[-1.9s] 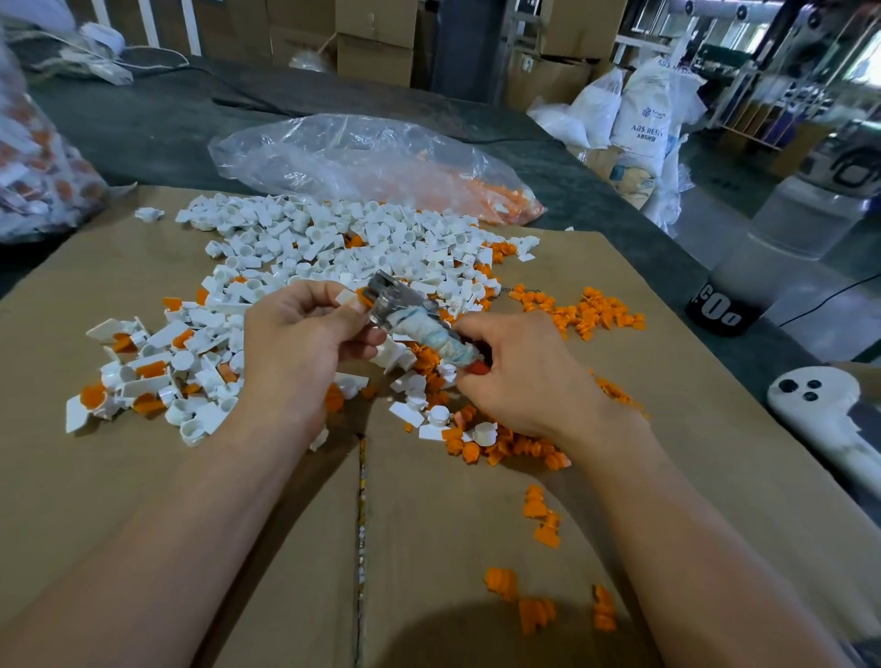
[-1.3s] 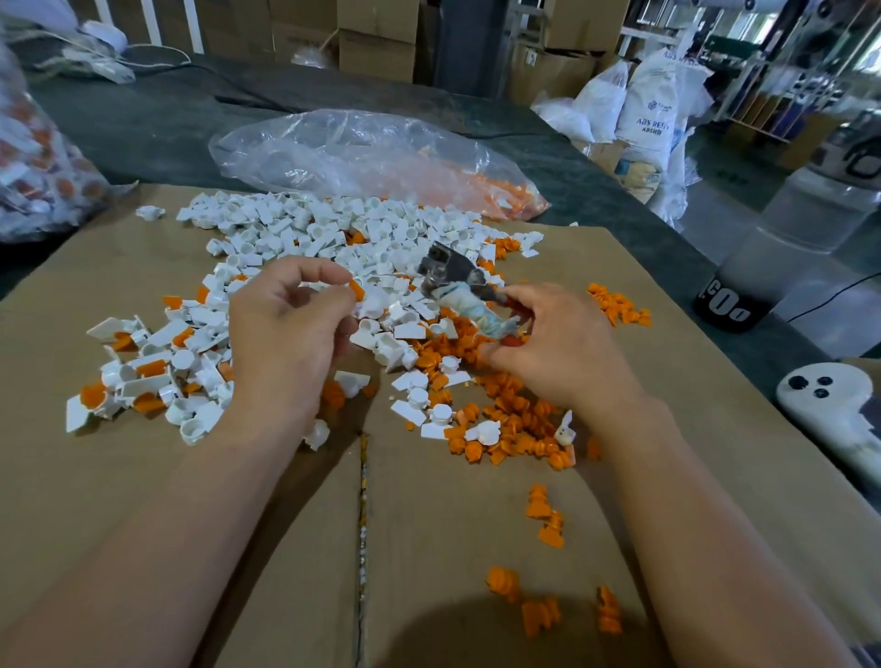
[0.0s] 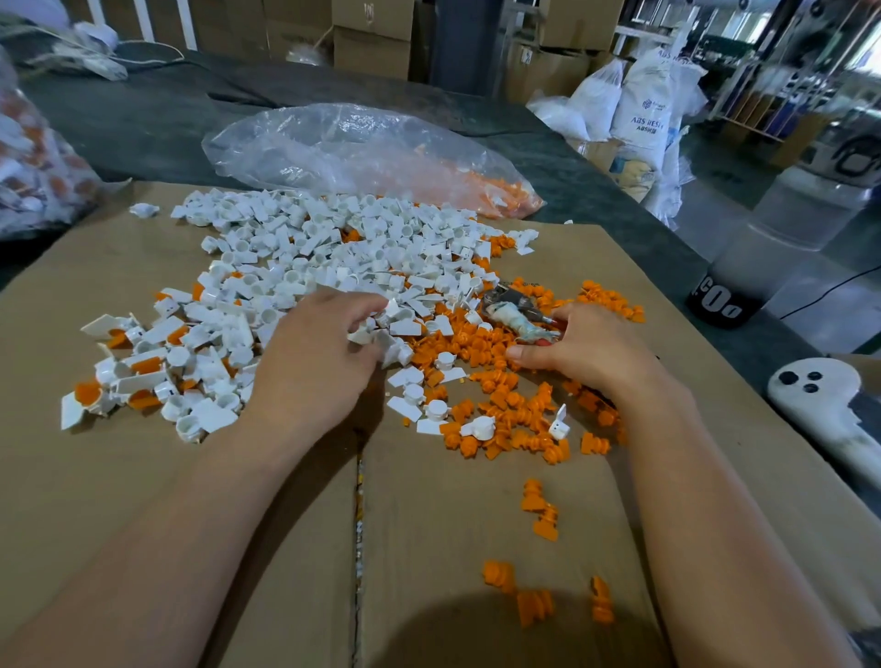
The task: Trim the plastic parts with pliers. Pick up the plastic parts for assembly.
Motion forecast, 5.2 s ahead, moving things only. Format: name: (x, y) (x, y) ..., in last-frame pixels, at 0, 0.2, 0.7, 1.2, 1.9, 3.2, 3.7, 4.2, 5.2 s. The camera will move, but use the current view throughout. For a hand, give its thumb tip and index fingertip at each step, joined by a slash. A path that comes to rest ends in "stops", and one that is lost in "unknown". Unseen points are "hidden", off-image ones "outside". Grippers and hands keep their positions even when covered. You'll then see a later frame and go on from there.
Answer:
small white plastic housing: hidden hidden (373, 304) (393, 316) hidden (414, 330) (411, 322) stops
left hand: (375, 329)/(384, 287) (368, 340)/(393, 313) (359, 297)/(376, 277) (395, 309)/(404, 311) (398, 313)/(385, 274) (423, 338)/(425, 318) (418, 329)/(428, 317) (418, 336)/(419, 329) (417, 341)/(416, 334)
right hand: (500, 345)/(545, 319) (496, 345)/(540, 322) (497, 332)/(541, 321) (438, 352)/(436, 354) (420, 390)/(403, 374) (423, 332)/(432, 336) (412, 349)/(413, 315) (411, 352)/(413, 307) (420, 346)/(416, 296)

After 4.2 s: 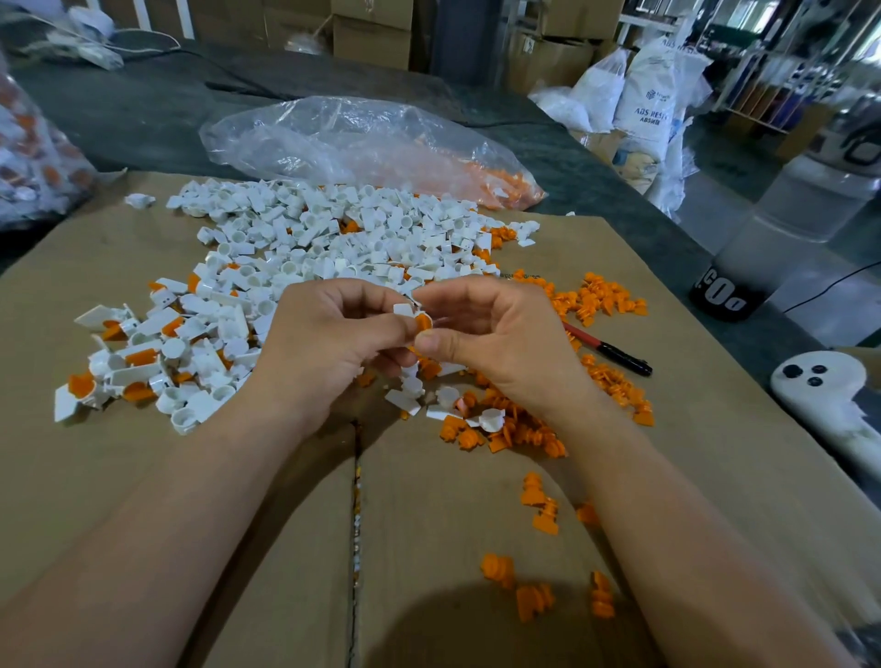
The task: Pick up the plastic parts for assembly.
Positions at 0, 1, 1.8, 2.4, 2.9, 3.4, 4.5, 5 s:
right hand: (408, 343)/(411, 297) (418, 337)/(414, 286) (417, 344)/(414, 295) (419, 338)/(415, 281) (423, 339)/(409, 284) (419, 342)/(407, 295) (513, 353)/(562, 331) (560, 346)/(562, 342)

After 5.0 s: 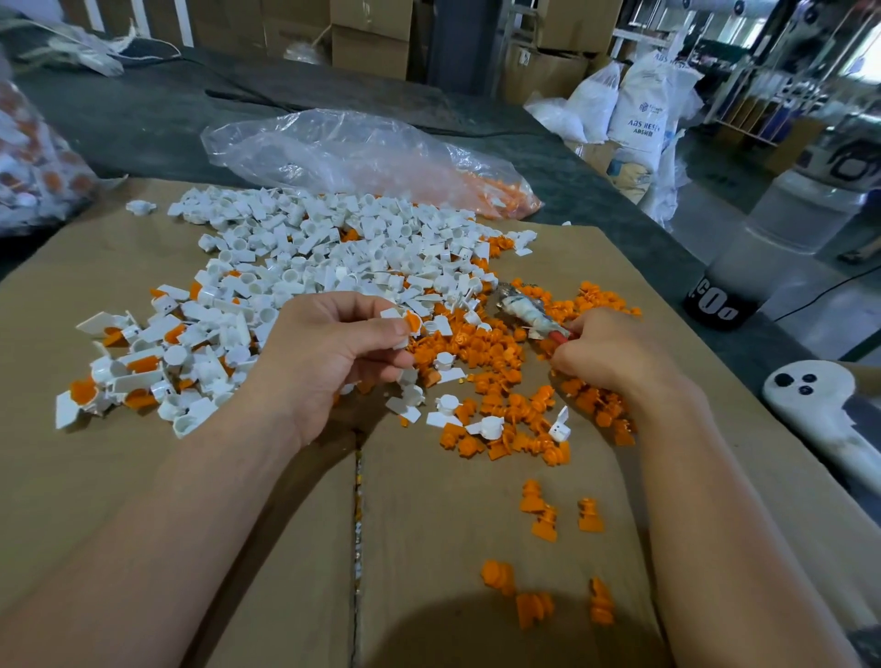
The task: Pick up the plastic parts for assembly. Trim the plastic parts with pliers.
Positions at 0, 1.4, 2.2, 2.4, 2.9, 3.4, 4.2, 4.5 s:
pliers with taped neck and red-black handles: (546, 325) (461, 330) (460, 333) (459, 334) (446, 339) (443, 343) (537, 317) (541, 326)
small white plastic housing: (395, 317) (353, 279) (353, 280) (354, 281) (342, 291) (341, 293) (301, 271) hidden
small orange plastic insert: (413, 322) (371, 279) (372, 280) (372, 281) (358, 289) (356, 291) (288, 264) hidden
left hand: (411, 328)/(403, 323) (369, 279)/(362, 277) (373, 281)/(366, 277) (372, 280)/(368, 278) (358, 292)/(358, 288) (353, 292)/(353, 289) (297, 268)/(276, 259) (243, 277)/(198, 266)
right hand: (558, 356)/(560, 352) (437, 347)/(443, 312) (432, 353)/(438, 322) (433, 356)/(443, 337) (424, 357)/(455, 359) (419, 360)/(457, 363) (511, 331)/(548, 316) (511, 344)/(552, 329)

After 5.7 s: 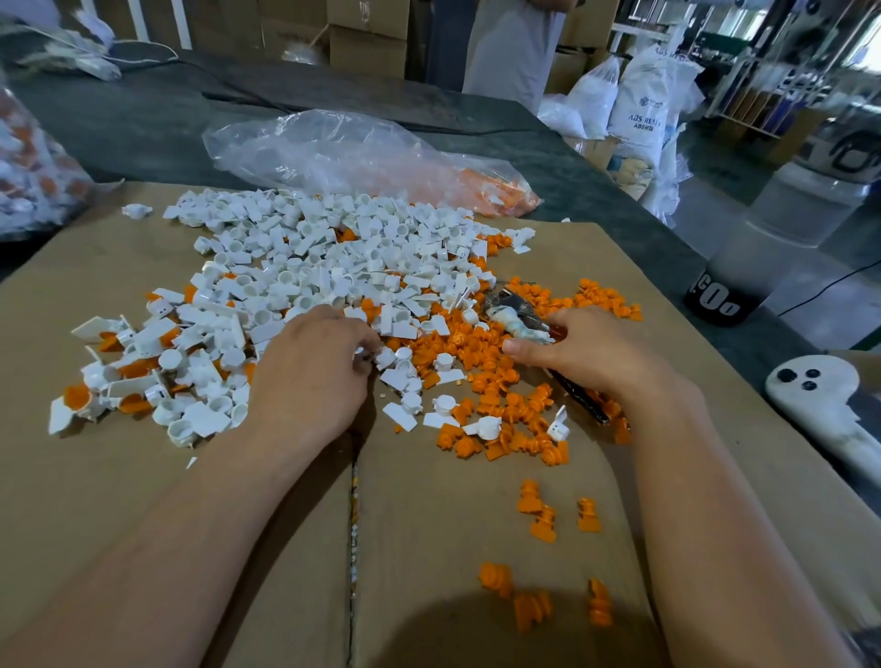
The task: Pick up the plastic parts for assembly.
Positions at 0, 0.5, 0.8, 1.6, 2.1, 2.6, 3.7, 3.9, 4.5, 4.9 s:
small white plastic housing: hidden (400, 314) (401, 315) (388, 326) (419, 332) (397, 325) stops
small orange plastic insert: hidden hidden hidden (428, 315) (435, 320) (426, 316) (414, 325) stops
left hand: (359, 343)/(380, 325) (398, 312)/(399, 295) (407, 339)/(413, 303) (387, 333)/(401, 317) (410, 322)/(430, 308) (397, 336)/(392, 328) (405, 325)/(415, 312) (405, 326)/(414, 310) (407, 328)/(412, 317) (409, 332)/(401, 327)
right hand: (500, 337)/(542, 314) (429, 351)/(407, 329) (416, 353)/(404, 342) (425, 314)/(426, 308) (427, 325)/(424, 318) (423, 316)/(423, 304) (414, 321)/(419, 339) (417, 324)/(422, 342) (416, 329)/(402, 296) (409, 341)/(399, 285)

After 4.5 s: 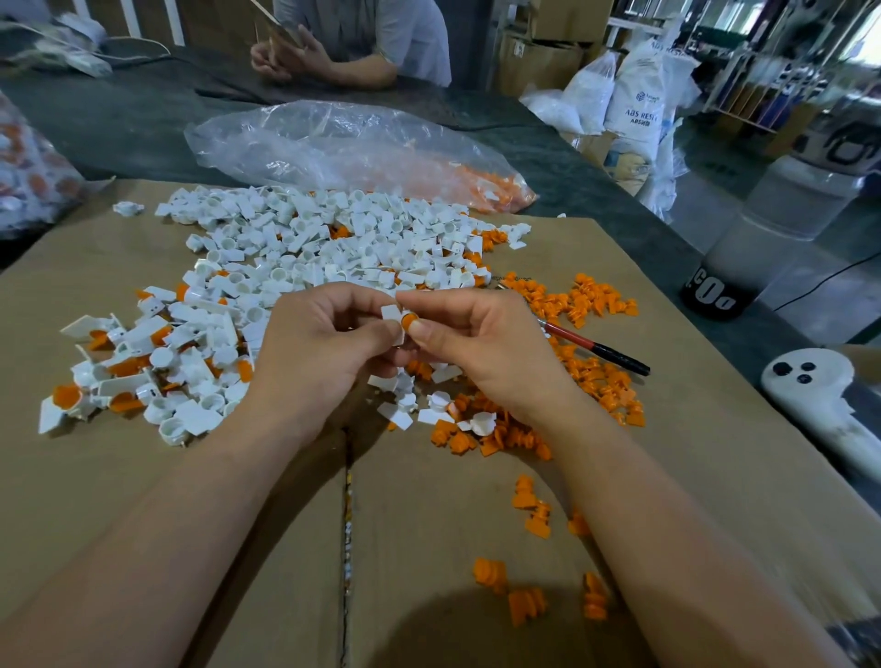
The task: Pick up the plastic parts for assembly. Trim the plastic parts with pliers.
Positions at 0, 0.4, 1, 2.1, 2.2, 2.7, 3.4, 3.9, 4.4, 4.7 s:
pliers with taped neck and red-black handles: (535, 329) (535, 329) (535, 329) (535, 329) (535, 329) (535, 329) (535, 329) (530, 335) (549, 305) (499, 302)
small white plastic housing: (392, 314) (390, 318) (389, 321) (393, 321) (392, 319) (401, 322) (392, 320) (379, 311) (375, 307) (366, 303)
small orange plastic insert: (409, 321) (407, 326) (407, 332) (412, 333) (411, 331) (419, 336) (412, 331) (398, 319) (395, 312) (385, 304)
left hand: (401, 326)/(406, 315) (404, 330)/(396, 325) (402, 341)/(397, 339) (408, 341)/(403, 334) (410, 337)/(402, 329) (412, 330)/(411, 327) (405, 336)/(400, 329) (395, 326)/(385, 315) (396, 317)/(388, 312) (382, 312)/(377, 304)
right hand: (411, 327)/(396, 294) (403, 339)/(393, 283) (408, 352)/(392, 294) (410, 348)/(397, 296) (418, 333)/(402, 288) (421, 327)/(405, 315) (421, 322)/(417, 317) (507, 367)/(547, 335) (554, 328)/(554, 320) (489, 314)/(487, 286)

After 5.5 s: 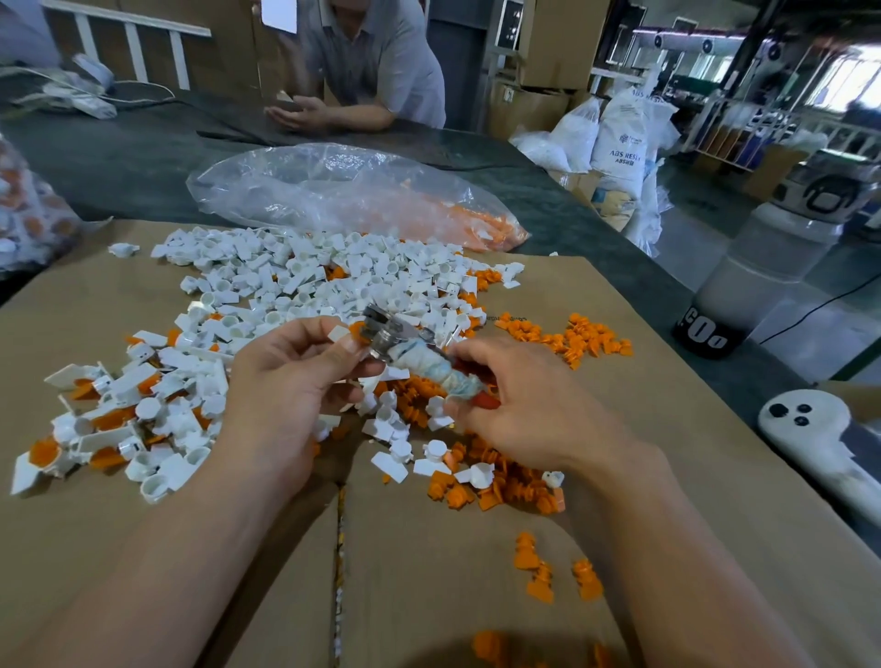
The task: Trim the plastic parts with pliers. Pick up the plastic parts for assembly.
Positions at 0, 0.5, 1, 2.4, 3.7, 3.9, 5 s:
pliers with taped neck and red-black handles: (454, 379) (448, 383) (434, 390) (524, 350) (523, 377) (522, 378) (529, 379)
small white plastic housing: (340, 333) (341, 339) (333, 349) (235, 304) hidden hidden hidden
small orange plastic insert: (358, 332) (357, 338) (349, 347) (231, 295) hidden hidden hidden
left hand: (360, 339)/(356, 335) (357, 346)/(355, 344) (349, 356)/(346, 357) (232, 295)/(221, 297) (330, 371)/(341, 364) (338, 373)/(345, 363) (386, 378)/(377, 360)
right hand: (429, 395)/(429, 353) (429, 402)/(443, 401) (418, 403)/(433, 406) (492, 359)/(528, 328) (480, 383)/(521, 373) (483, 378)/(524, 352) (399, 409)/(404, 393)

